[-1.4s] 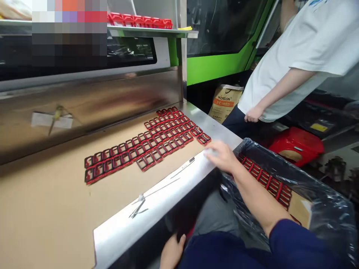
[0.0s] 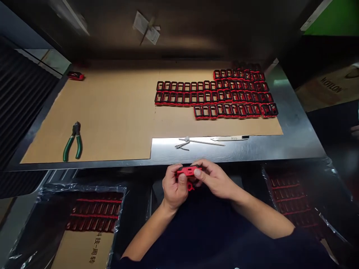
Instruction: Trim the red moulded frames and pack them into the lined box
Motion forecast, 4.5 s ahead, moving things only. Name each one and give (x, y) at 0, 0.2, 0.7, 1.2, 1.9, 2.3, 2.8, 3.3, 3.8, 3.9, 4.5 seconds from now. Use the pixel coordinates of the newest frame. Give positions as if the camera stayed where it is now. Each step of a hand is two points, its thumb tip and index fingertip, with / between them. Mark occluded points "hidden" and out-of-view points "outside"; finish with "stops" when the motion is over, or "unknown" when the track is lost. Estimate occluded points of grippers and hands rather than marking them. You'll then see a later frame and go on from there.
red and black moulded frame: (189, 172) (195, 168) (202, 172) (205, 174) (208, 174) (221, 164) (212, 169) (208, 174) (207, 177) stops
red and black moulded frame: (190, 186) (189, 185) (195, 189) (195, 187) (199, 188) (195, 198) (199, 193) (199, 190) stops
left hand: (185, 175)/(183, 168) (195, 179)/(195, 172) (203, 182)/(201, 184) (203, 185)/(206, 183) (209, 186)/(211, 184) (204, 188)/(203, 178) (214, 184)/(206, 165) (217, 183)/(203, 165) (208, 187)/(204, 162) stops
right hand: (194, 169)/(190, 169) (200, 163)/(193, 156) (213, 167)/(207, 169) (213, 171)/(206, 175) (212, 173)/(206, 174) (224, 166)/(218, 166) (218, 176)/(211, 174) (214, 179)/(209, 179) (215, 178)/(209, 174) (216, 178)/(208, 174) (215, 179)/(207, 176)

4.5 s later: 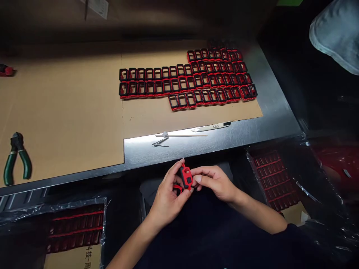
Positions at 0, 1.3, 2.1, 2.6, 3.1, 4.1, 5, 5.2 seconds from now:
red and black moulded frame: (186, 177) (190, 181) (189, 184) (186, 187) (188, 189) (161, 200) (178, 193) (184, 193)
red and black moulded frame: (178, 189) (177, 192) (175, 195) (171, 196) (173, 197) (150, 211) (166, 201) (171, 202)
metal nail clipper: (160, 143) (160, 143) (160, 143) (160, 143) (160, 143) (159, 146) (196, 196) (200, 197)
left hand: (189, 187)/(182, 163) (187, 190)/(178, 162) (187, 195)/(170, 162) (180, 198)/(176, 167) (186, 203)/(181, 166) (162, 222)/(162, 180) (182, 210)/(173, 175) (188, 207)/(181, 176)
right hand: (193, 178)/(185, 176) (197, 177)/(194, 178) (194, 176)/(186, 176) (192, 191)/(190, 185) (193, 186)/(193, 184) (159, 149)/(161, 143) (199, 202)/(191, 196) (197, 206)/(192, 203)

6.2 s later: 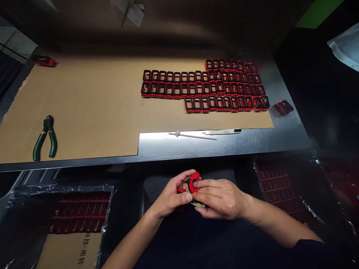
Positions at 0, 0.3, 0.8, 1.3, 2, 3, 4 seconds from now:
red and black moulded frame: (194, 182) (187, 183) (196, 190) (197, 190) (190, 189) (177, 187) (181, 190)
red and black moulded frame: (181, 194) (176, 193) (184, 198) (185, 197) (179, 197) (169, 196) (172, 200)
metal nail clipper: (199, 204) (213, 189) (209, 195) (209, 196) (202, 188) (195, 150) (197, 149)
left hand: (192, 197)/(196, 172) (190, 196)/(187, 166) (190, 203)/(196, 174) (191, 201)/(198, 173) (193, 203)/(189, 173) (182, 206)/(173, 169) (189, 205)/(176, 175)
right hand: (197, 208)/(187, 200) (212, 196)/(208, 188) (207, 203)/(205, 202) (206, 203)/(203, 201) (208, 193)/(206, 190) (196, 152)/(196, 147) (196, 153)/(198, 146)

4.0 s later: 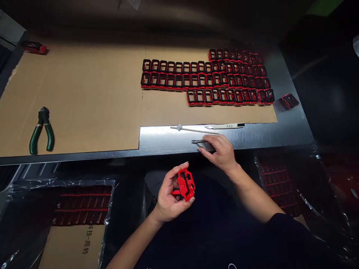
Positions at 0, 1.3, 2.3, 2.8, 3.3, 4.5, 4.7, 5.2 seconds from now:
red and black moulded frame: (186, 184) (186, 184) (225, 179) (306, 229) hidden (291, 220) stops
red and black moulded frame: (177, 194) (179, 194) (200, 188) hidden hidden (203, 176) stops
left hand: (194, 198)/(181, 169) (194, 201)/(185, 170) (215, 192)/(208, 166) unknown
right hand: (200, 147)/(202, 140) (190, 189)/(188, 178) (242, 179)/(225, 168) (309, 230)/(312, 230) (318, 220)/(317, 220) (208, 169)/(202, 162) (212, 170)/(204, 168) (203, 181)/(200, 178)

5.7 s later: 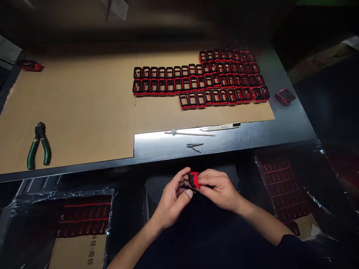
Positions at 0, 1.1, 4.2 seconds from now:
red and black moulded frame: (288, 96) (288, 96) (219, 147)
red and black moulded frame: (282, 98) (282, 98) (221, 153)
left hand: (191, 188)/(191, 168) (200, 195)/(190, 167) (203, 167)/(203, 151)
right hand: (197, 186)/(192, 186) (198, 185)/(191, 186) (235, 146)/(237, 132)

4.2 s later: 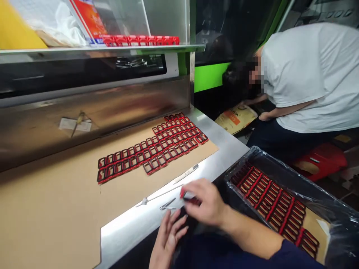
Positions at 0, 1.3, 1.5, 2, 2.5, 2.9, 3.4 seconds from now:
red and black moulded frame: (190, 197) (166, 253) (165, 255) (166, 255) (166, 249) (163, 250) (161, 257)
red and black moulded frame: (194, 201) (157, 268) outside outside outside outside outside
left hand: (167, 232)/(169, 212) (172, 267)/(170, 247) outside/(170, 247) outside/(169, 248) (174, 264)/(168, 248) (165, 260)/(166, 255) (176, 267)/(168, 242)
right hand: (187, 196)/(183, 185) outside/(165, 236) outside/(165, 238) (179, 239)/(177, 242) (171, 253)/(174, 255) (173, 258)/(169, 259) (174, 265)/(171, 268)

